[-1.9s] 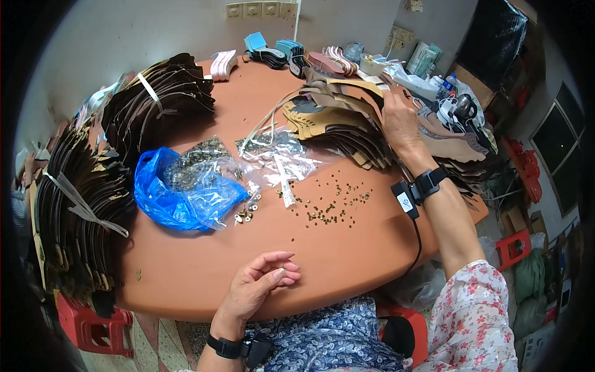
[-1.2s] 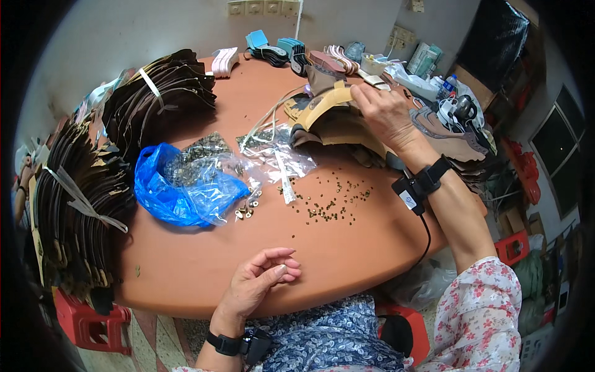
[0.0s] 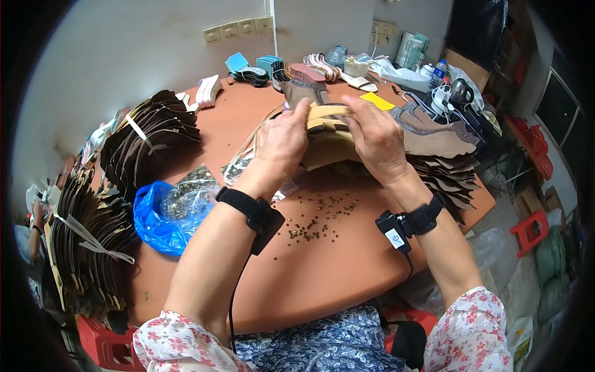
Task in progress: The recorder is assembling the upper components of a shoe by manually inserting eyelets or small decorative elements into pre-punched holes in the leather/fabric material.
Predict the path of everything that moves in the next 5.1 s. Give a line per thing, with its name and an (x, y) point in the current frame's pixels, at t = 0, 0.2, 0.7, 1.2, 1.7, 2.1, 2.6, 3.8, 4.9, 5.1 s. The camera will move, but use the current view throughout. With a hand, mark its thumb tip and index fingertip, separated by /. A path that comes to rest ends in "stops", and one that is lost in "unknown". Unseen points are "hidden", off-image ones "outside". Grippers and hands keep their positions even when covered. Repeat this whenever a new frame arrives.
tan shoe upper with brown lining and eyelets: (327, 115) (325, 107) (197, 65) (214, 189) (284, 349) (291, 355) (303, 325) (289, 333) (327, 331) (326, 328)
tan shoe upper with grey tips: (330, 138) (333, 134) (323, 124) (315, 136) (330, 141) stops
left hand: (302, 122)/(304, 104) (290, 115)/(291, 108) (178, 85)/(176, 79) (204, 200)/(212, 192) (267, 315)/(272, 294) (283, 336)/(281, 310) (251, 354)/(254, 346) (223, 333)/(228, 322) (293, 313)/(297, 311) (287, 304)/(294, 302)
right hand: (349, 119)/(347, 99) (343, 158)/(378, 102) (364, 125)/(355, 106) (340, 161)/(346, 137) (317, 299)/(303, 284) (335, 312)/(326, 296) (334, 309)/(329, 297) (337, 300)/(333, 300) (373, 226)/(370, 221) (361, 206)/(359, 199)

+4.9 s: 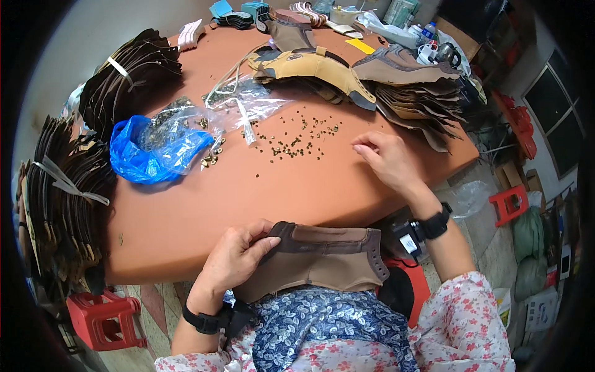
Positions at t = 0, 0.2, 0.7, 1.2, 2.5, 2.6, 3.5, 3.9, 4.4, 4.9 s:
tan shoe upper with brown lining and eyelets: (316, 260) (314, 257) (308, 251) stops
left hand: (277, 239)/(281, 238) (271, 229)/(278, 228) (272, 223)/(278, 221) (271, 223)/(277, 223) (272, 221)/(277, 220) stops
right hand: (358, 147)/(355, 144) (345, 132)/(342, 126) (347, 147)/(343, 140) (349, 145)/(349, 143) (349, 142)/(351, 138) (348, 142)/(349, 138) (342, 161)/(343, 158) (349, 161)/(349, 158) (340, 158)/(340, 154) (339, 158)/(340, 156)

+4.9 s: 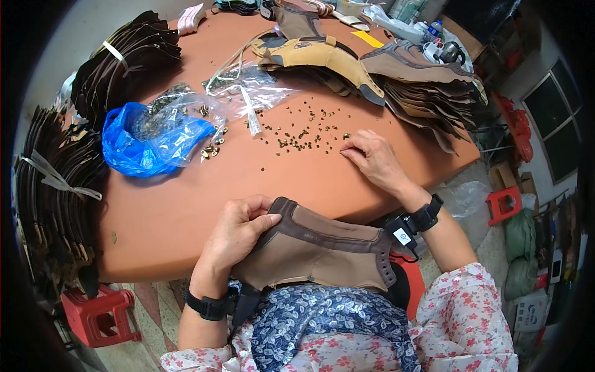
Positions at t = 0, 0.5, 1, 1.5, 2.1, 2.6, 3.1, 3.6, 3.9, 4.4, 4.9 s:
tan shoe upper with brown lining and eyelets: (316, 249) (312, 251) (300, 255) stops
small brass rivet: (340, 152) (318, 175) (288, 206) (288, 206) (288, 205) (286, 206) (286, 206) (287, 206) stops
right hand: (347, 152)/(347, 150) (337, 166)/(341, 163) (295, 208)/(302, 204) (290, 206)/(295, 199) (292, 204)/(290, 201) (295, 206)/(295, 198) (293, 205)/(298, 202) (290, 204)/(287, 200) (295, 206)/(295, 199) (297, 207)/(299, 204) (295, 203)/(296, 205)

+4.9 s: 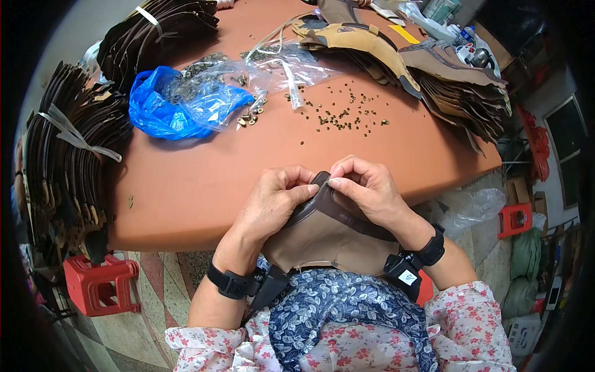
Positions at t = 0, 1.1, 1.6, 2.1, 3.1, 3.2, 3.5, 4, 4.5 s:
tan shoe upper with brown lining and eyelets: (329, 232) (328, 234) (329, 233) (326, 234) (328, 233) (329, 232) (343, 231) stops
left hand: (315, 187)/(320, 186) (311, 192)/(313, 189) (315, 187)/(317, 187) (317, 188)/(320, 188) (318, 192)/(322, 192) (318, 193)/(322, 193) stops
right hand: (332, 181)/(332, 183) (327, 184)/(327, 178) (327, 181)/(326, 174) (331, 186)/(332, 181) (330, 185)/(329, 182) (332, 185)/(331, 182) (356, 166)/(354, 167) (373, 102)/(373, 99) (373, 101)/(373, 102)

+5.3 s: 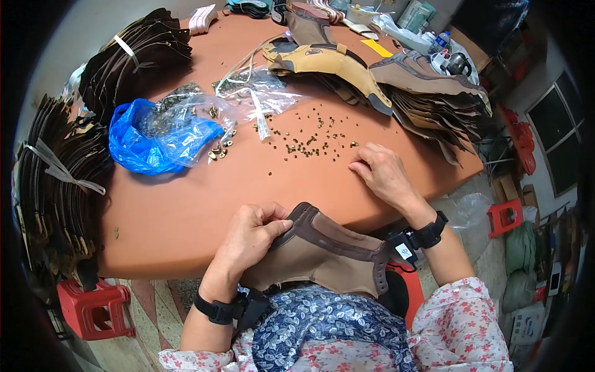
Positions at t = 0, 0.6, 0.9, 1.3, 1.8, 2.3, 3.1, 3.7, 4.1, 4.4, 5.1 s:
tan shoe upper with brown lining and eyelets: (318, 254) (315, 254) (315, 252) (304, 256) (303, 260) (311, 258) (308, 259) (302, 259) (304, 258) (304, 260) (312, 258)
small brass rivet: (350, 166) (349, 167) (350, 166) (306, 220) (302, 219) hidden hidden (300, 219) hidden hidden hidden
right hand: (354, 165)/(359, 163) (355, 167)/(356, 164) (354, 167)/(359, 164) (315, 221)/(321, 219) (309, 222)/(316, 219) (309, 216)/(316, 213) (304, 216)/(303, 211) (310, 221)/(310, 214) (306, 218)/(307, 205) (301, 216)/(298, 208) (308, 222)/(300, 213)

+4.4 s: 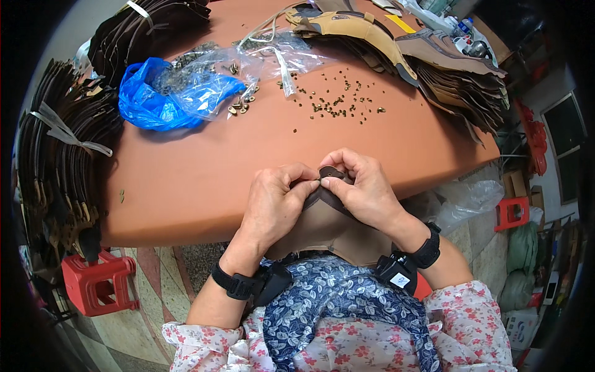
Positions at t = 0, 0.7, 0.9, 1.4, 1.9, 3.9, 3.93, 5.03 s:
tan shoe upper with brown lining and eyelets: (325, 226) (334, 224) (334, 223) (345, 222) (343, 221) (331, 222) stops
small brass rivet: hidden hidden hidden hidden (361, 114) (353, 170) (345, 177) hidden
right hand: (325, 179)/(322, 170) (333, 185)/(325, 175) (336, 183)/(329, 170) (387, 124)/(385, 120) (367, 114)/(367, 113) (366, 167)/(371, 163) (356, 175)/(362, 170) (330, 179)/(340, 178)

